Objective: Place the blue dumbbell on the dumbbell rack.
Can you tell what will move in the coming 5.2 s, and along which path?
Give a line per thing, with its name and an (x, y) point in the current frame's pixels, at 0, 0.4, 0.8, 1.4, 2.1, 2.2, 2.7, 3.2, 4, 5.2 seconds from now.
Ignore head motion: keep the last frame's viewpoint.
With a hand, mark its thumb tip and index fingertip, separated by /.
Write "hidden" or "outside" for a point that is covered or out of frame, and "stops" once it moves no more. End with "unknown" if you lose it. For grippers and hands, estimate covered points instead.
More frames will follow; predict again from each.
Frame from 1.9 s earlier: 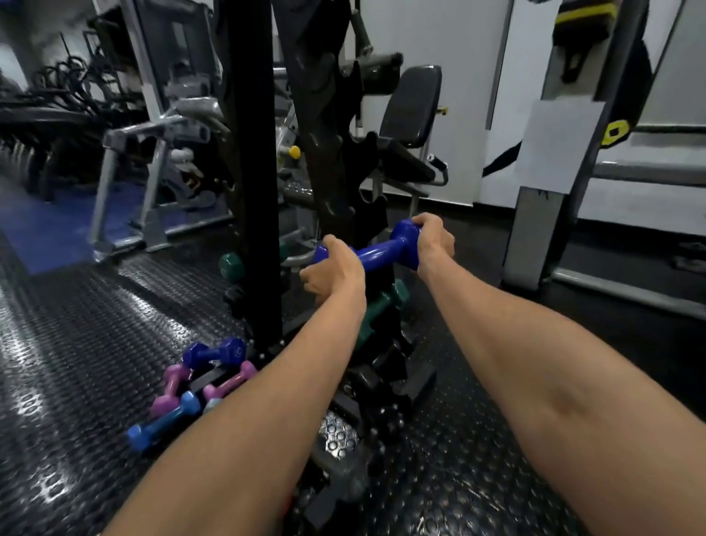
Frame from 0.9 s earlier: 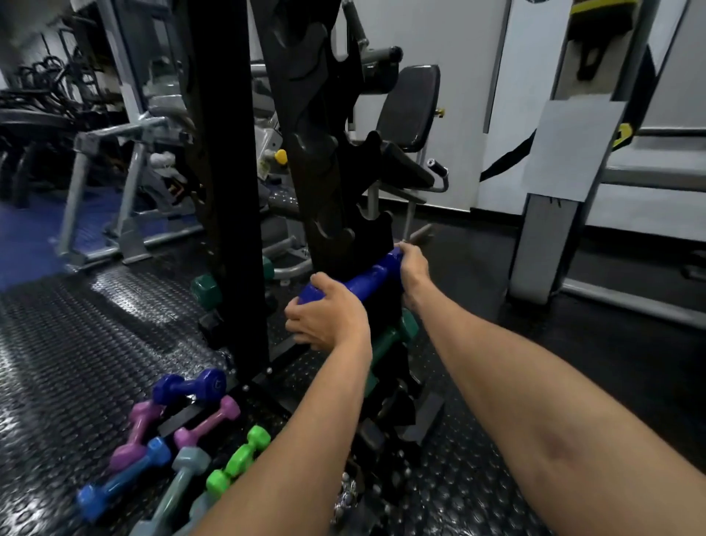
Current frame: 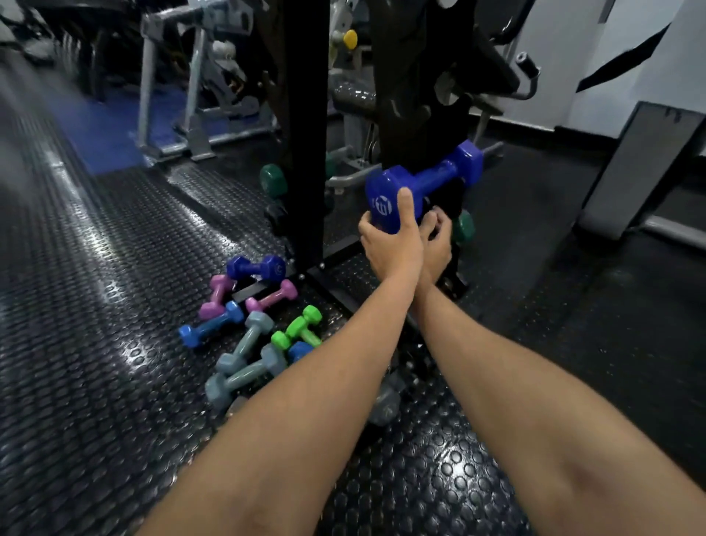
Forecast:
dark blue dumbbell: (428, 181) (410, 194) stops
dark blue dumbbell: (255, 269) (255, 269) (255, 269) (255, 269) (255, 269) (255, 269) (255, 269) (255, 264) (260, 276) (274, 113)
left hand: (406, 191)/(378, 210) (299, 155)/(300, 183) outside outside (107, 9)/(108, 32) (115, 15)/(113, 28) (202, 143)/(205, 155) (247, 244)/(243, 252) (254, 263)/(250, 279) (281, 78)/(296, 102)
right hand: (431, 214)/(433, 209) (381, 172)/(402, 179) outside/(172, 14) outside/(28, 4) (98, 7)/(117, 21) (105, 13)/(124, 25) (198, 139)/(210, 145) (263, 240)/(275, 253) (262, 252)/(279, 263) (237, 97)/(258, 108)

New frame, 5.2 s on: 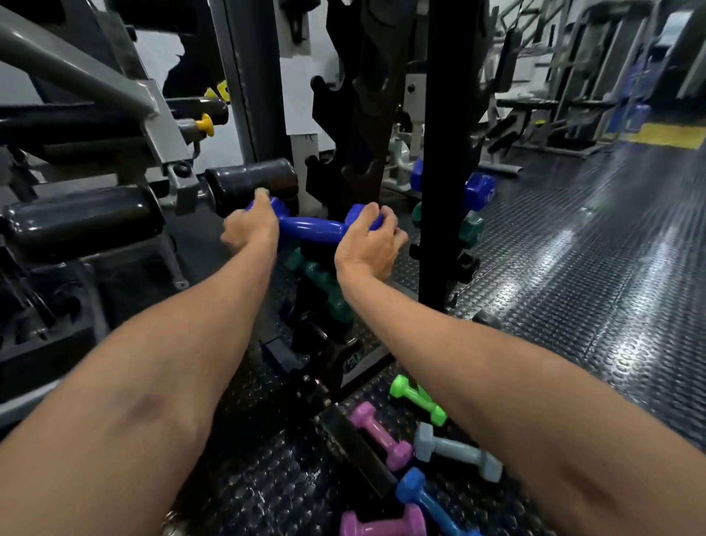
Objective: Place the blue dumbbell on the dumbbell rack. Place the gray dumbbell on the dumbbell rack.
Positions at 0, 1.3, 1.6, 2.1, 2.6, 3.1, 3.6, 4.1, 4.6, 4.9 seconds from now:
dark blue dumbbell: (314, 229) (331, 225) (342, 235) stops
gray dumbbell: (530, 402) (530, 402) (530, 402) (530, 402) (530, 402) (530, 402) (526, 397) (530, 403) (528, 373) (474, 393)
left hand: (259, 191)/(251, 220) (287, 234)/(292, 253) (291, 302)/(295, 316) (309, 351)/(305, 359) (378, 402)/(376, 419) (436, 408)/(426, 412) (456, 386)/(450, 391) (450, 397)/(442, 402) (454, 370)/(445, 379) (445, 359)/(424, 364)
right hand: (375, 208)/(384, 209) (370, 228)/(377, 249) (374, 276)/(387, 293) (438, 283)/(441, 303) (520, 342)/(531, 366) (505, 426)/(518, 433) (518, 409)/(542, 411) (521, 413)/(532, 420) (531, 394)/(531, 392) (489, 413)/(485, 404)

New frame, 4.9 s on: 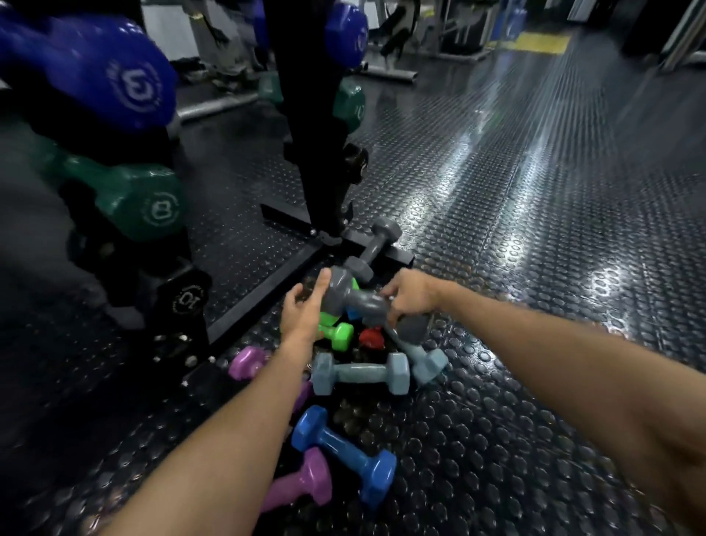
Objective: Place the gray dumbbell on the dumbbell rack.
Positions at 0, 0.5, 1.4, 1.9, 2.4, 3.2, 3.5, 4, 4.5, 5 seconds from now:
gray dumbbell: (370, 304) (239, 375) outside outside outside outside outside stops
left hand: (324, 268)/(309, 284) (202, 351)/(195, 354) outside outside outside outside outside (195, 355)/(204, 368) (333, 283)/(334, 294) (360, 251)/(342, 253)
right hand: (386, 323)/(382, 313) (279, 389)/(288, 374) unknown

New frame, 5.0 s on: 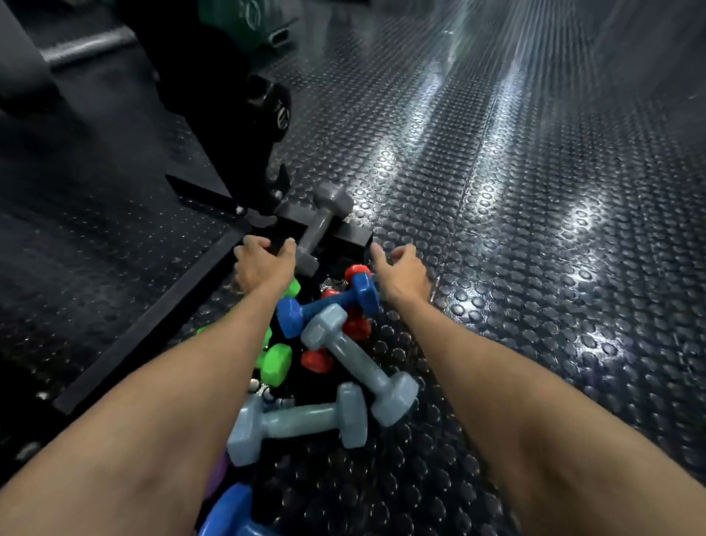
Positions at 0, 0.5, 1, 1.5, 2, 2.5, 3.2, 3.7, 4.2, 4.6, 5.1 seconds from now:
gray dumbbell: (318, 229) (312, 224) (316, 232) (351, 240) hidden hidden outside hidden outside outside outside
left hand: (292, 241)/(268, 245) (324, 261)/(287, 239) (321, 272)/(284, 246) (307, 279)/(281, 194) outside unknown
right hand: (374, 242)/(392, 254) (310, 208)/(336, 181) (324, 206)/(342, 187) (393, 218)/(410, 218) unknown

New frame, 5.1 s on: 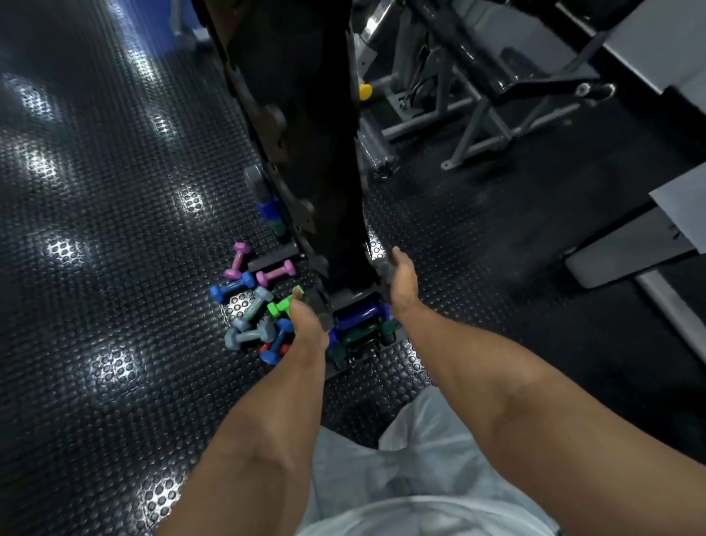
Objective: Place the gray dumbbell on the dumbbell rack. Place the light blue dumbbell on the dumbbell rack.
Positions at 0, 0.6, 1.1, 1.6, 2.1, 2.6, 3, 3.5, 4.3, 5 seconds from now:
light blue dumbbell: (250, 336) (250, 336) (250, 336) (250, 336) (250, 335) (252, 332) (251, 337) (253, 325) (283, 370) (347, 288)
left hand: (304, 288)/(320, 290) (271, 277)/(271, 284) (218, 296)/(223, 303) (215, 328)/(215, 332) (231, 326)/(231, 328) (234, 325)/(229, 335) (228, 334)/(237, 343) (225, 318)/(239, 316) (212, 349)/(231, 361) (279, 271)/(295, 283)
right hand: (390, 248)/(388, 255) (361, 305)/(370, 308) (272, 332)/(280, 337) (258, 347)/(259, 346) (258, 327)/(272, 319) (257, 323)/(272, 325) (256, 325)/(271, 324) (263, 317)/(278, 319) (348, 347)/(336, 364) (407, 247)/(392, 268)

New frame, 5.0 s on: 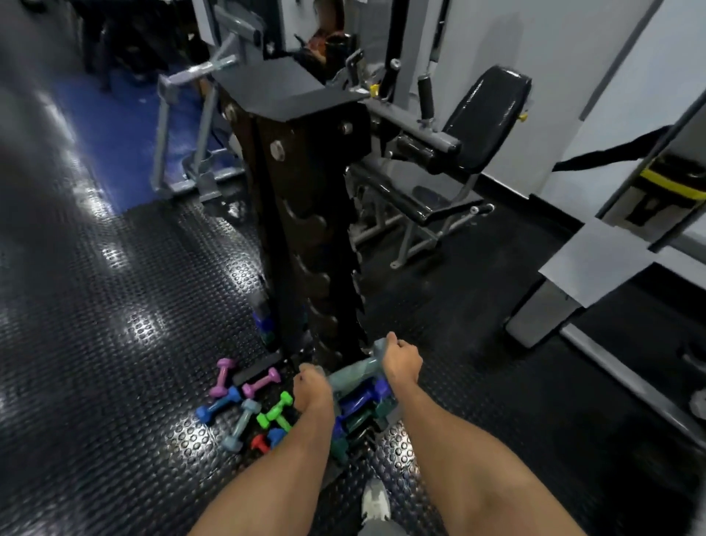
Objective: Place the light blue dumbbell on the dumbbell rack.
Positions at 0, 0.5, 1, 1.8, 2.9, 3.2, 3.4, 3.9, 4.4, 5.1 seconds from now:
light blue dumbbell: (353, 374) (348, 359) (336, 375) (336, 375) (336, 375) (336, 375) (336, 375) (336, 375) hidden hidden
left hand: (305, 368)/(313, 377) (314, 351)/(320, 355) (296, 334)/(302, 354) (164, 417)/(168, 442) (186, 309)/(188, 314) (174, 322)/(175, 326) (186, 329)/(194, 328) (198, 352)/(197, 351) (243, 399)/(246, 398) (241, 410)/(251, 408)
right hand: (392, 336)/(383, 353) (374, 316)/(371, 329) (368, 325)/(371, 328) (246, 402)/(249, 413) (196, 356)/(203, 363) (177, 381)/(184, 385) (169, 386)/(177, 389) (177, 386)/(180, 390) (225, 423)/(225, 428) (243, 434)/(239, 449)

